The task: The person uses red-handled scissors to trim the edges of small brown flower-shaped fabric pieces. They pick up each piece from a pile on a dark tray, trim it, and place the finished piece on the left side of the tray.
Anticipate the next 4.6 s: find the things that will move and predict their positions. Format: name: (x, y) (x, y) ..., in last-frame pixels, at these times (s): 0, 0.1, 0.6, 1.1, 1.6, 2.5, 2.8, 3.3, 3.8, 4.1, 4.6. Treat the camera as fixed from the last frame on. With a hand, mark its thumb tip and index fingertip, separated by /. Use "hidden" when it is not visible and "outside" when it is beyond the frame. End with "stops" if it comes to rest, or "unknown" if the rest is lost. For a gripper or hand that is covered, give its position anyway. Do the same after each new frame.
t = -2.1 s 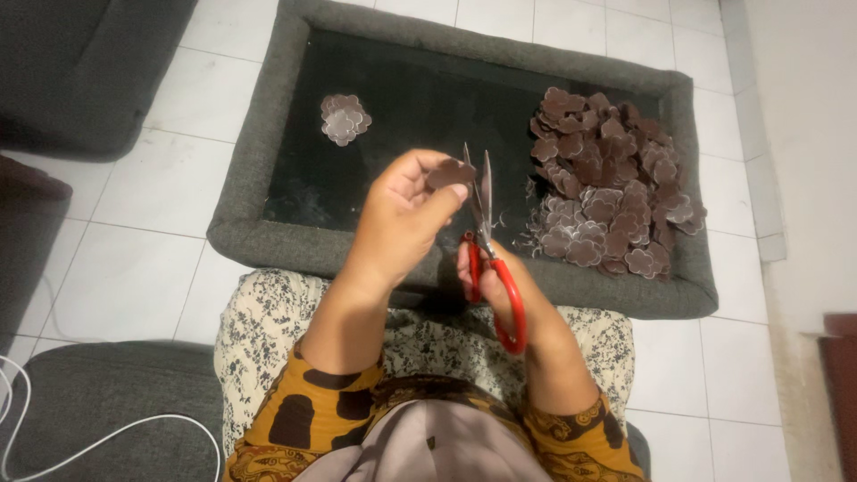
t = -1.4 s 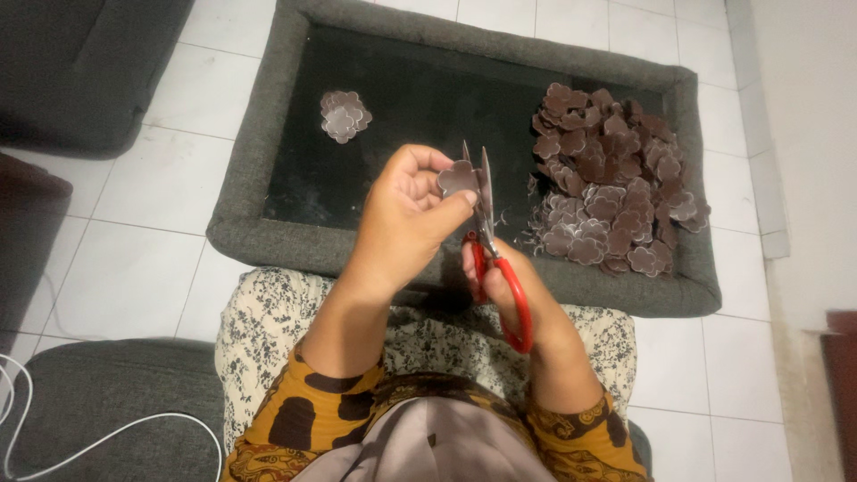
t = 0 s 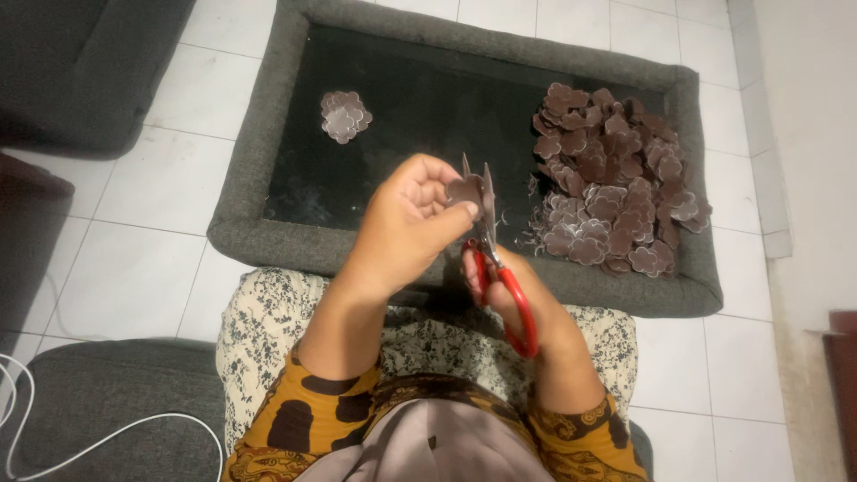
red-handled scissors: (490, 257) (490, 257) (495, 255) (498, 255) (503, 251) (506, 246) (511, 243) (495, 250) (496, 248) (498, 248) (512, 240)
brown flower-shaped fabric piece: (465, 193) (465, 195) (475, 198) (472, 204) (482, 204) (491, 201) (486, 198) (465, 194) stops
left hand: (472, 207)/(463, 183) (473, 207)/(466, 189) (480, 204)/(476, 197) (482, 209)/(480, 199) (487, 208)/(484, 203) (487, 206)/(484, 205) (482, 201)/(479, 198) (472, 194)/(475, 193) (478, 197)/(479, 194) (479, 197)/(480, 195) (469, 192)/(479, 184)
right hand: (498, 291)/(471, 279) (500, 292)/(471, 279) (509, 291)/(472, 280) (512, 293)/(479, 281) (516, 289)/(479, 274) (505, 268)/(482, 268) (513, 262)/(486, 268) (498, 279)/(470, 272) (502, 275)/(474, 274) (502, 275)/(473, 275) (516, 252)/(489, 270)

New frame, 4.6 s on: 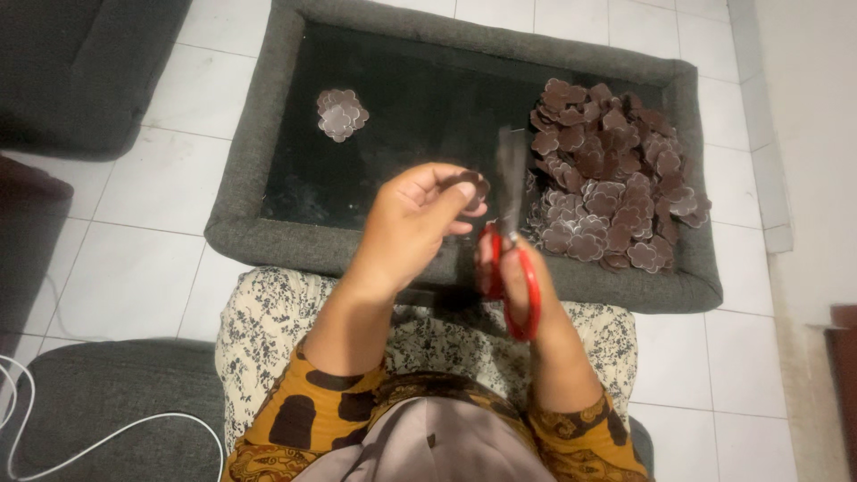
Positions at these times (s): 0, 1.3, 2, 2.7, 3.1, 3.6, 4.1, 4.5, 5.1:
red-handled scissors: (510, 237) (545, 215) (544, 211) (603, 240) (602, 240) (593, 224) (596, 159) (563, 196) (604, 198)
brown flower-shaped fabric piece: (466, 189) (336, 112) (330, 116) (323, 121) stops
brown flower-shaped fabric piece: hidden hidden hidden hidden (554, 187) (522, 156) (497, 171) (487, 171) (495, 195)
left hand: (467, 189)/(476, 181) (357, 109)/(318, 75) (407, 146)/(357, 99) (574, 185)/(560, 170) (572, 183)/(562, 175) (506, 166)/(505, 152) (466, 177)/(472, 151) (478, 179)/(489, 139) (466, 194)/(493, 154)
right hand: (514, 249)/(487, 267) (543, 226)/(520, 240) (541, 219)/(517, 234) (610, 250)/(573, 259) (606, 248)/(573, 258) (564, 224)/(555, 241) (513, 171)/(542, 175) (496, 201)/(518, 205) (521, 206)/(547, 208)

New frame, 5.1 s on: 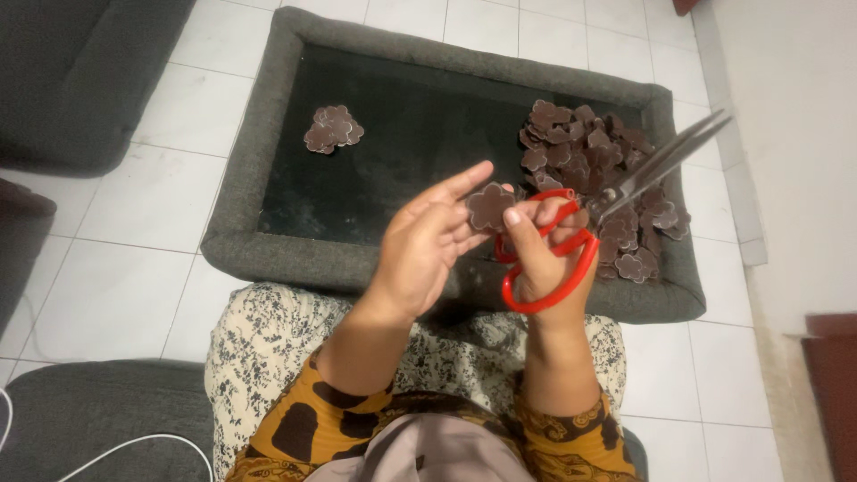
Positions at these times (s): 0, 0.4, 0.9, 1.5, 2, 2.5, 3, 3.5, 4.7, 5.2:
red-handled scissors: (595, 210) (604, 219) (606, 222) (564, 235) (600, 221) (601, 220) (595, 222) (542, 234) (488, 257) (491, 257)
brown flower-shaped fabric piece: (490, 208) (493, 214) (491, 213) (513, 204) (490, 212) (497, 220) (488, 226) (469, 200) stops
left hand: (462, 207)/(487, 168) (454, 214)/(468, 153) (479, 218)/(477, 223) (503, 236)/(508, 189) (472, 211)/(494, 172) (452, 208)/(482, 182) (471, 220)/(493, 212) (465, 210)/(468, 196) (471, 208)/(458, 204) (478, 207)/(464, 208)
right hand: (516, 218)/(540, 220) (517, 225)/(545, 226) (534, 226)/(547, 232) (505, 233)/(529, 235) (526, 228)/(544, 232) (518, 232)/(543, 236) (512, 236)/(537, 236) (487, 265)/(493, 262) (478, 283)/(455, 266) (488, 282)/(455, 270)

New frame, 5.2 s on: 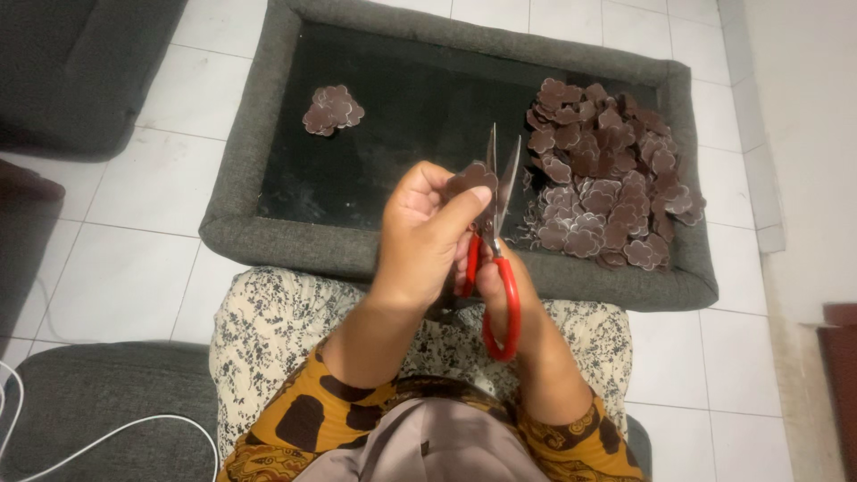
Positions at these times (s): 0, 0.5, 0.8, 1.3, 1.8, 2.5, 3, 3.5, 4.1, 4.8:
left hand: (479, 191)/(465, 192) (483, 191)/(467, 195) (478, 190)/(463, 193) (473, 192)/(459, 190) (461, 188)/(461, 181) (468, 191)/(469, 185) (472, 189)/(476, 183) (468, 191)/(474, 181) (470, 193)/(473, 163) (465, 199)/(452, 141)
right hand: (489, 268)/(456, 256) (491, 264)/(455, 262) (491, 260)/(466, 267) (493, 261)/(471, 269) (496, 255)/(470, 261) (493, 277)/(461, 272) (494, 262)/(468, 276) (493, 271)/(474, 277) (493, 274)/(466, 276) (493, 278)/(473, 282)

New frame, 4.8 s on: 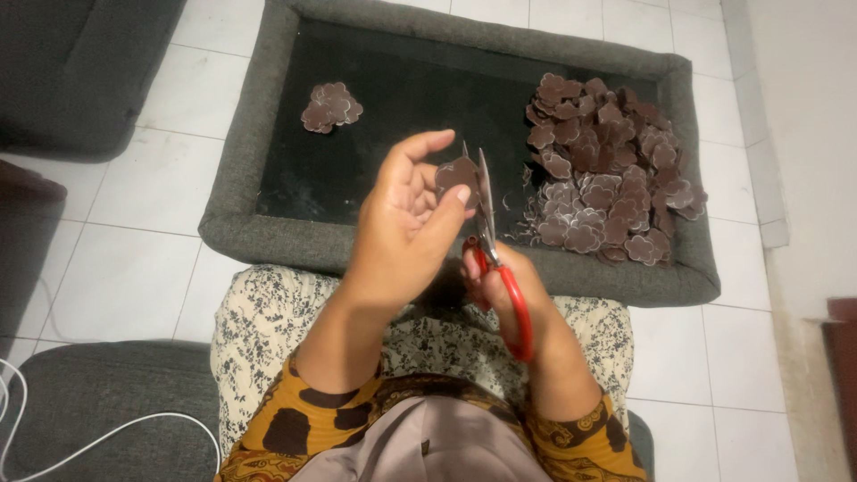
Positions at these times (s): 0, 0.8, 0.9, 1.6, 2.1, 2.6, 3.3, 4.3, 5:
red-handled scissors: (489, 250) (486, 256) (486, 256) (489, 256) (487, 254) (486, 256) (494, 256) (491, 205) (489, 205)
brown flower-shaped fabric piece: (458, 181) (452, 182) (452, 182) (454, 185) (460, 190) (457, 191) (470, 204) (473, 161) (468, 159)
left hand: (464, 194)/(450, 136) (455, 195)/(425, 129) (455, 195)/(425, 129) (458, 197)/(433, 138) (463, 202)/(440, 148) (461, 201)/(439, 150) (474, 207)/(469, 201) (468, 161)/(458, 174) (469, 161)/(463, 164)
right hand: (492, 274)/(473, 279) (487, 278)/(475, 283) (484, 276)/(473, 281) (478, 277)/(475, 280) (480, 289)/(472, 281) (474, 277)/(474, 281) (482, 290)/(470, 282) (489, 217)/(458, 224) (491, 228)/(458, 219)

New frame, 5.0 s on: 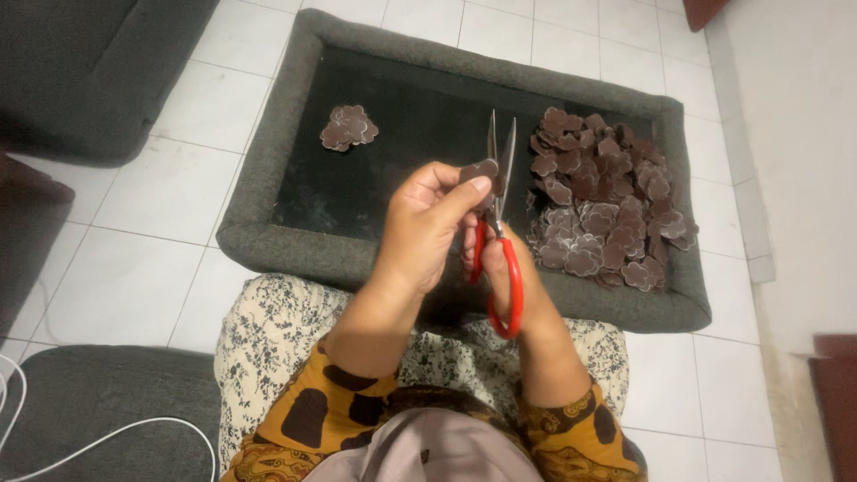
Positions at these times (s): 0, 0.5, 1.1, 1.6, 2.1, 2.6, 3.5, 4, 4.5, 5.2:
red-handled scissors: (495, 225) (495, 225) (497, 232) (495, 235) (494, 237) (493, 238) (492, 244) (496, 246) stops
brown flower-shaped fabric piece: (478, 181) (477, 181) (474, 186) (469, 185) (463, 184) (458, 180) (464, 178) (467, 183) stops
left hand: (479, 183)/(473, 185) (479, 182)/(474, 186) (472, 185)/(467, 186) (467, 184)/(462, 184) (463, 181)/(458, 182) (459, 178)/(454, 178) (472, 188)/(467, 170) (476, 193)/(467, 173) (477, 195)/(469, 176) (478, 196)/(471, 180)
right hand: (498, 246)/(465, 237) (491, 241)/(471, 249) (494, 248)/(478, 259) (492, 250)/(480, 265) (488, 249)/(476, 264) (487, 249)/(477, 268) (487, 270)/(469, 267) (495, 270)/(477, 270) stops

